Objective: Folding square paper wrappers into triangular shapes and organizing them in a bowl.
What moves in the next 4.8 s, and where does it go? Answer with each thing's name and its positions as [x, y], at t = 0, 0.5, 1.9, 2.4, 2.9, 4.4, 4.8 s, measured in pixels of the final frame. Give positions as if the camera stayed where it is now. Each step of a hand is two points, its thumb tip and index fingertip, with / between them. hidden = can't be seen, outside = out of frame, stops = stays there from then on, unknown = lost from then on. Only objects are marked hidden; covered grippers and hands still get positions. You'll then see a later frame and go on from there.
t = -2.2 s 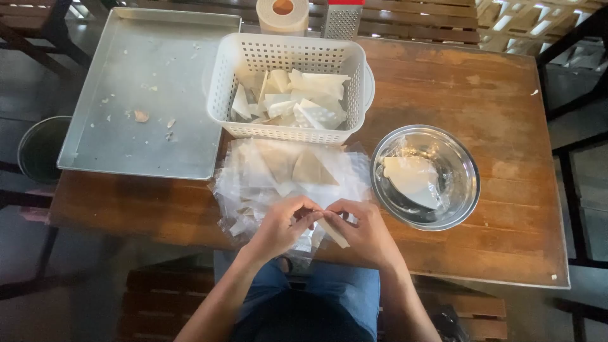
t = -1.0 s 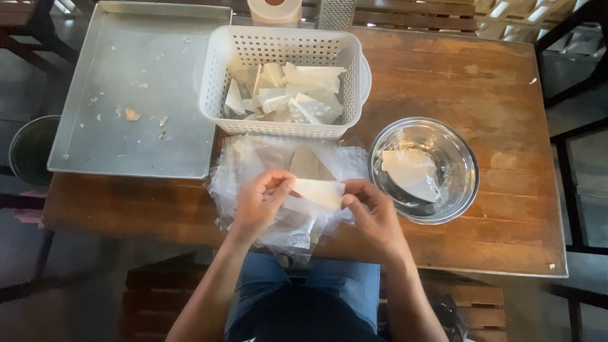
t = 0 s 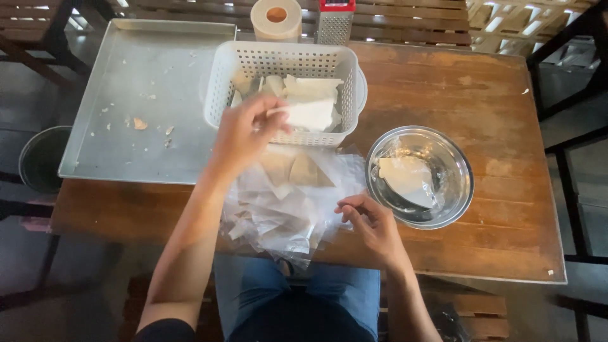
white paper wrapper: [409, 180] [409, 180] [397, 175] [402, 172] [413, 165] [345, 212] [346, 213]
left hand: [287, 118]/[289, 108] [290, 145]/[288, 136] [315, 207]/[313, 177] [316, 208]/[313, 178] [315, 207]/[313, 177] [322, 201]/[330, 190] [317, 203]/[331, 195]
right hand: [345, 209]/[339, 205] [343, 209]/[335, 210] [400, 192]/[409, 172] [408, 187]/[410, 181] [420, 177]/[421, 177] [366, 197]/[357, 192] [372, 202]/[356, 199]

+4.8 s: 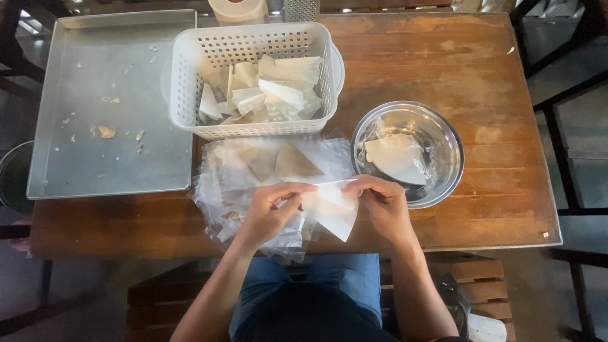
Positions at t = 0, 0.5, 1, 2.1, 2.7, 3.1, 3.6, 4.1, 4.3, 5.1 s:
white paper wrapper: [333, 205] [331, 203] [326, 188] [326, 186] [324, 187] [323, 187] [324, 191] [325, 200] [326, 201] [319, 205]
left hand: [303, 197]/[316, 187] [309, 198]/[314, 182] [305, 193]/[307, 175] [303, 193]/[309, 181] [299, 188]/[311, 181] [305, 186]/[311, 181] [308, 185]/[316, 189] [313, 190]/[321, 193] [317, 190]/[323, 194] [301, 188]/[314, 195]
right hand: [361, 188]/[343, 189] [360, 186]/[344, 190] [343, 180]/[341, 187] [344, 181]/[342, 180] [340, 182]/[339, 182] [341, 182]/[340, 181] [340, 175]/[339, 180] [327, 189]/[330, 180] [323, 188]/[326, 181] [336, 188]/[335, 187]

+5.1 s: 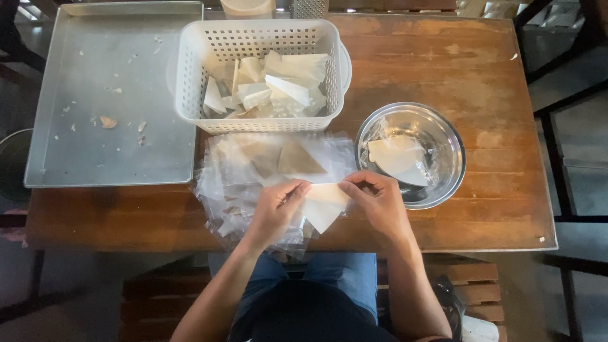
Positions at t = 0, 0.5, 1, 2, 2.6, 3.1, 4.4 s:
white paper wrapper: [324, 202] [325, 211] [329, 206] [337, 191] [331, 188] [330, 191] [328, 208]
left hand: [307, 184]/[318, 192] [326, 197]/[331, 196] [313, 194]/[308, 199] [314, 199]/[325, 183] [318, 198]/[326, 175] [320, 192]/[322, 188] [315, 197]/[316, 199]
right hand: [341, 186]/[339, 185] [330, 198]/[327, 195] [348, 187]/[344, 187] [349, 184]/[339, 180] [344, 178]/[341, 170] [339, 182]/[337, 176] [344, 198]/[337, 194]

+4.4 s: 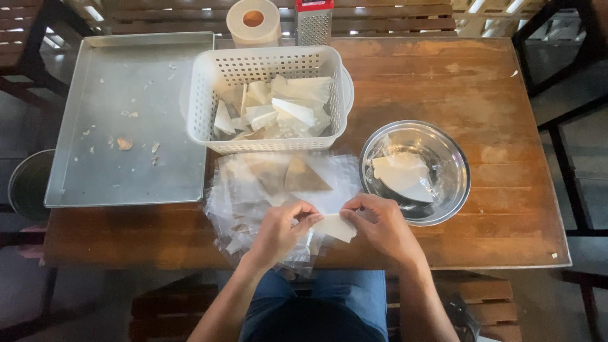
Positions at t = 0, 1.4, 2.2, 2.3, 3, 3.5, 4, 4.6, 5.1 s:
white paper wrapper: [333, 225] [329, 220] [272, 87] stops
white paper wrapper: [403, 176] [403, 176] [403, 176] [403, 176] [394, 172] [394, 171] [377, 181] [326, 190] [327, 212]
left hand: [320, 215]/[320, 217] [306, 223]/[305, 223] [276, 161]/[275, 149] [289, 186]/[287, 171] [304, 202]/[298, 180] [304, 202]/[297, 179] [327, 210]/[321, 205] [334, 208]/[334, 204] [316, 216]/[317, 220]
right hand: [348, 216]/[341, 212] [356, 207]/[350, 213] [384, 198]/[378, 199] [396, 192]/[390, 192] [395, 190]/[405, 172] [406, 178]/[406, 176] [398, 188]/[396, 189] [335, 216]/[335, 215] [348, 202]/[346, 187]

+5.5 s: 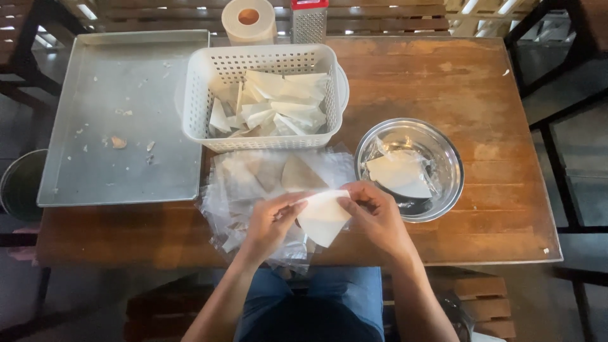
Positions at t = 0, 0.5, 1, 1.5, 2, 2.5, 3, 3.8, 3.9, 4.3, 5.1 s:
left hand: [305, 203]/[312, 198] [301, 211]/[318, 207] [299, 211]/[316, 213] [304, 214]/[317, 199] [300, 207]/[312, 196] [308, 202]/[311, 203] [310, 199]/[307, 209] [324, 205]/[324, 200] [323, 205]/[325, 202] [314, 204]/[313, 204] [313, 208]/[308, 210]
right hand: [339, 203]/[334, 194] [349, 204]/[337, 196] [351, 198]/[335, 190] [342, 203]/[338, 191] [339, 207]/[332, 200] [344, 200]/[338, 193] [345, 193]/[343, 183] [330, 207]/[327, 197] [331, 206]/[325, 200] [334, 208]/[330, 208] [331, 199]/[333, 197]

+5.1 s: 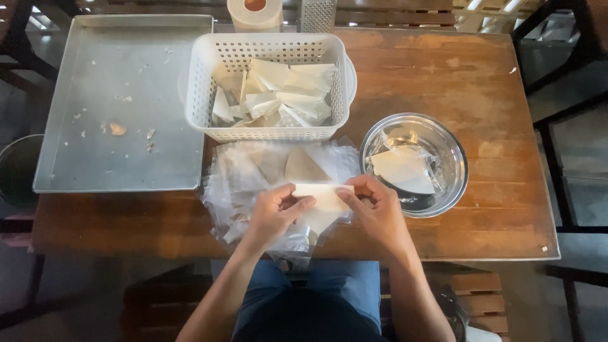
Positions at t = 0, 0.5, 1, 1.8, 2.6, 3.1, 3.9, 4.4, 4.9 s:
left hand: [319, 201]/[314, 203] [315, 203]/[319, 197] [301, 209]/[317, 202] [320, 201]/[325, 198] [317, 197]/[322, 193] [320, 203]/[324, 196] [326, 201]/[328, 200] [331, 200]/[331, 205] [317, 202]/[312, 212]
right hand: [338, 193]/[339, 191] [346, 193]/[340, 189] [354, 194]/[338, 194] [334, 205]/[329, 191] [332, 194]/[334, 196] [333, 193]/[336, 196] [330, 191]/[327, 196] [327, 197]/[326, 199] [349, 188]/[344, 195]

